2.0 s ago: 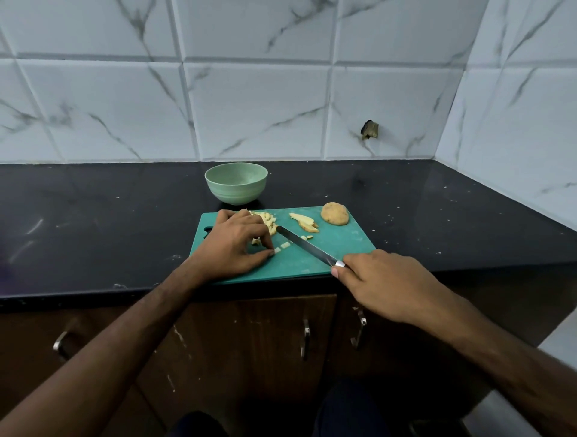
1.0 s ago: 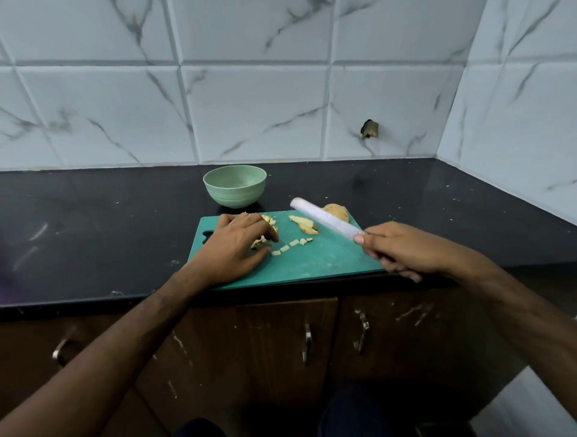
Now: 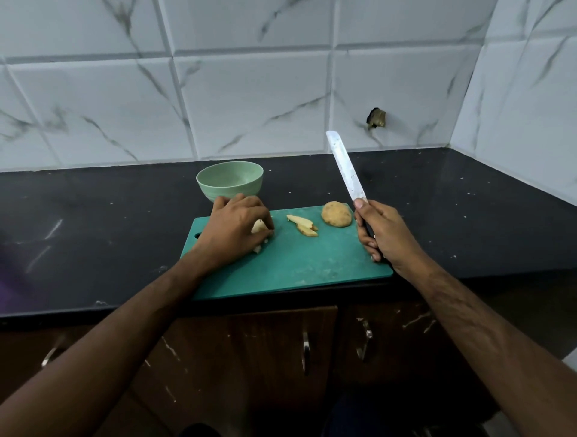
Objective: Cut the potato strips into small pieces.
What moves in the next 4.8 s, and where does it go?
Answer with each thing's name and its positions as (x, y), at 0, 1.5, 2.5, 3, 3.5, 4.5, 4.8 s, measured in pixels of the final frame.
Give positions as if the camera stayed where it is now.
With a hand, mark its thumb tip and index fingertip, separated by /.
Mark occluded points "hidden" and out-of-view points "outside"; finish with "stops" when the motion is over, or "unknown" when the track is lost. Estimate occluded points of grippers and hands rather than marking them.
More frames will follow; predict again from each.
kitchen knife with black handle: (356, 190) (333, 242) (317, 264) (342, 286) (350, 257) (335, 273) (335, 263)
pale potato strip: (300, 221) (295, 252) (296, 255) (295, 255) (294, 247) (285, 251) (284, 251)
left hand: (271, 230)/(271, 227) (291, 254)/(290, 246) (293, 253)/(288, 251) (290, 253)/(289, 245) (286, 246)/(281, 242) (275, 255)/(284, 250) (275, 255)/(284, 250)
right hand: (357, 200)/(359, 224) (336, 250)/(345, 271) (316, 271)/(335, 284) (346, 295)/(364, 307) (352, 257)/(370, 275) (338, 279)/(356, 294) (336, 268)/(353, 283)

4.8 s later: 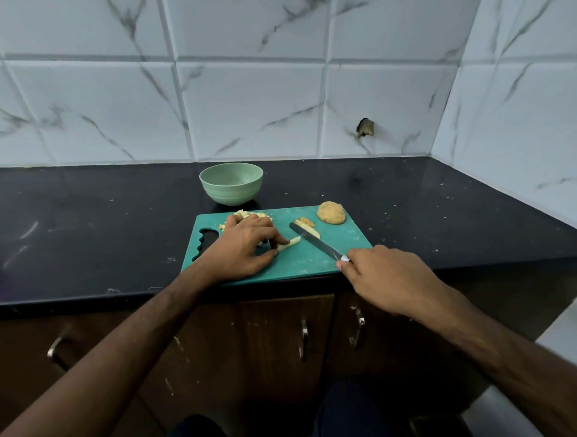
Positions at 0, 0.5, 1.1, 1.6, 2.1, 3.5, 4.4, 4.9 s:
kitchen knife with black handle: (334, 253) (330, 251) (326, 260) (325, 261) (321, 263) (314, 269) (368, 186) (364, 191)
left hand: (279, 247)/(286, 243) (280, 248)/(286, 244) (279, 249)/(276, 248) (278, 250)/(273, 250) (277, 250)/(272, 250) (279, 248)/(287, 237) (287, 237)/(293, 231) (286, 236)/(285, 235)
right hand: (335, 258)/(350, 271) (332, 255)/(349, 269) (327, 262)/(344, 277) (326, 261)/(342, 277) (322, 264)/(339, 278) (315, 274)/(332, 285) (368, 195)/(366, 220) (366, 197)/(361, 221)

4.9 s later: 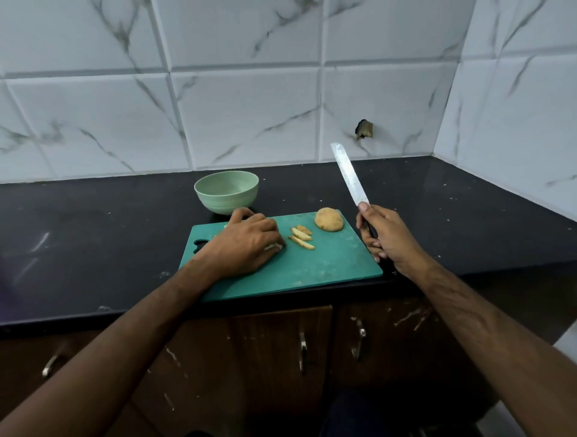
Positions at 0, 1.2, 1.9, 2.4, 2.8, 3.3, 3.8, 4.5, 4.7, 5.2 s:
kitchen knife with black handle: (360, 196) (356, 197) (338, 261) (335, 265) (335, 269) (330, 265) (325, 260) (325, 266) (322, 273) (318, 273)
thin potato strip with skin: (302, 242) (295, 250) (293, 253) stops
left hand: (280, 246)/(280, 244) (283, 253)/(291, 248) (283, 257)/(291, 251) (285, 257)/(292, 253) (285, 258)/(292, 253) (284, 258)/(288, 254) (284, 258)/(289, 253) (284, 252)/(280, 248) (283, 258)/(278, 256) (284, 258)/(275, 257)
right hand: (361, 203)/(357, 228) (358, 204)/(356, 228) (339, 265)/(359, 284) (337, 268)/(358, 285) (337, 273)/(355, 286) (334, 268)/(350, 282) (327, 261)/(343, 277) (327, 270)/(343, 285) (324, 278)/(342, 292) (321, 276)/(340, 290)

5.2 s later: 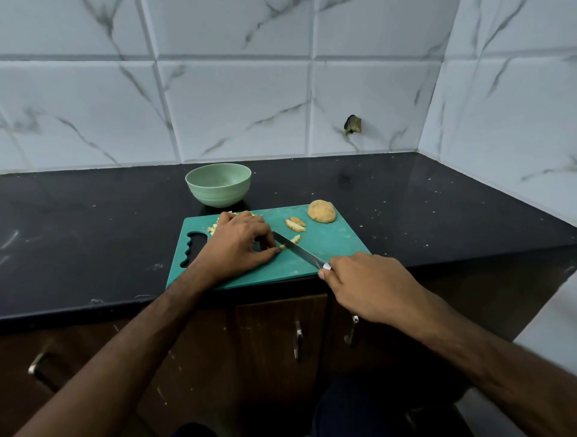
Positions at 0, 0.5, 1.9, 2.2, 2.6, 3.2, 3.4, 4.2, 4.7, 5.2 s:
kitchen knife with black handle: (316, 261) (314, 258) (341, 185) (340, 185) (341, 185) (327, 237) (324, 256) (320, 259) (325, 251) (333, 250)
potato wedge with skin: (295, 225) (295, 225) (295, 225) (295, 225) (299, 240) (294, 244) stops
left hand: (281, 248)/(271, 247) (281, 249)/(272, 249) (265, 232)/(262, 235) (274, 220)/(281, 222) (298, 237)/(298, 239) (292, 246)/(286, 242) (292, 247)/(289, 243) (292, 246)/(287, 245) (292, 247)/(285, 243) (293, 246)/(286, 239)
right hand: (319, 264)/(336, 278) (316, 262)/(333, 277) (342, 193)/(345, 214) (342, 194)/(345, 215) (342, 193)/(345, 214) (328, 240)/(342, 260) (323, 259)/(338, 278) (320, 264)/(335, 279) (327, 253)/(342, 266) (333, 251)/(347, 272)

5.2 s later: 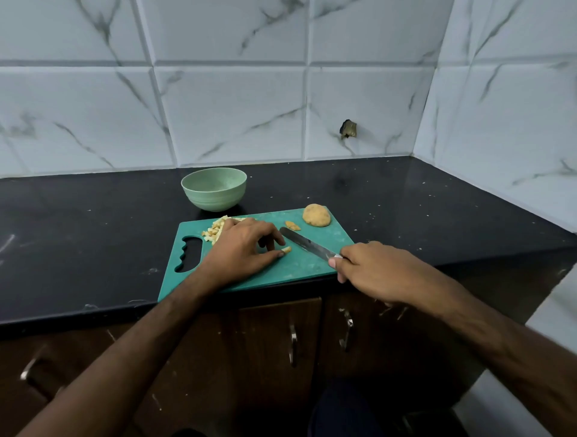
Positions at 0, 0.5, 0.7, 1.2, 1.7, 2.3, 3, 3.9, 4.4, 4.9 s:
kitchen knife with black handle: (326, 254) (319, 271) (320, 254) (308, 267) (310, 274) (326, 263) (330, 233) (338, 190) (334, 194) (327, 244)
thin pale potato stick: hidden (301, 243) (301, 243) (301, 243) (301, 243) (301, 243) (301, 243) (300, 243) (289, 249) (285, 246)
left hand: (287, 250)/(280, 243) (284, 252)/(274, 254) (279, 253)/(276, 249) (278, 253)/(266, 256) (273, 252)/(264, 254) (278, 253)/(284, 246) (279, 254)/(291, 239) (294, 239)/(297, 233) (282, 249)/(279, 246) (278, 252)/(281, 248)
right hand: (327, 255)/(341, 276) (318, 275)/(339, 290) (320, 253)/(340, 275) (307, 269)/(327, 288) (309, 278)/(330, 294) (327, 264)/(347, 285) (332, 236)/(349, 260) (342, 197)/(344, 220) (338, 200)/(342, 224) (330, 248)/(350, 269)

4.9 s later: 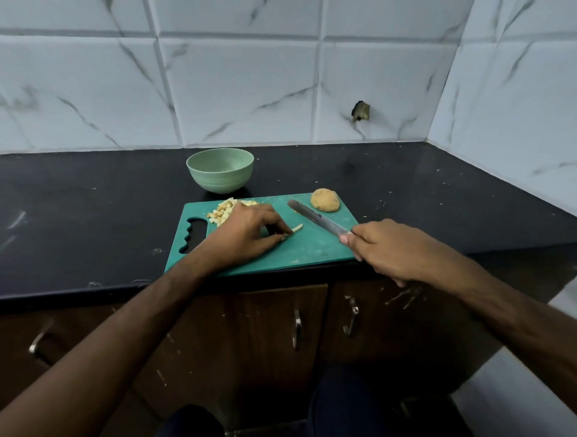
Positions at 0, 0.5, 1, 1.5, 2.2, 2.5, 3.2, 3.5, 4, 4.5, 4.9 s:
kitchen knife with black handle: (335, 229) (334, 249) (331, 250) (323, 253) (315, 256) (318, 253) (349, 227) (345, 234) (353, 230) (353, 186) (359, 181)
left hand: (284, 236)/(288, 232) (282, 236)/(290, 231) (280, 235)/(284, 232) (280, 235)/(280, 234) (279, 236)/(270, 226) (279, 235)/(274, 227) (277, 229)/(283, 208) (284, 221)/(288, 208) (284, 225)/(286, 225) (295, 228)/(303, 225) (277, 209)/(278, 207)
right hand: (339, 234)/(359, 256) (333, 253)/(350, 269) (330, 253)/(348, 270) (325, 254)/(340, 269) (314, 259)/(331, 272) (319, 255)/(335, 271) (351, 229)/(372, 250) (349, 237)/(368, 257) (359, 230)/(379, 251) (358, 195)/(363, 221) (362, 189)/(362, 215)

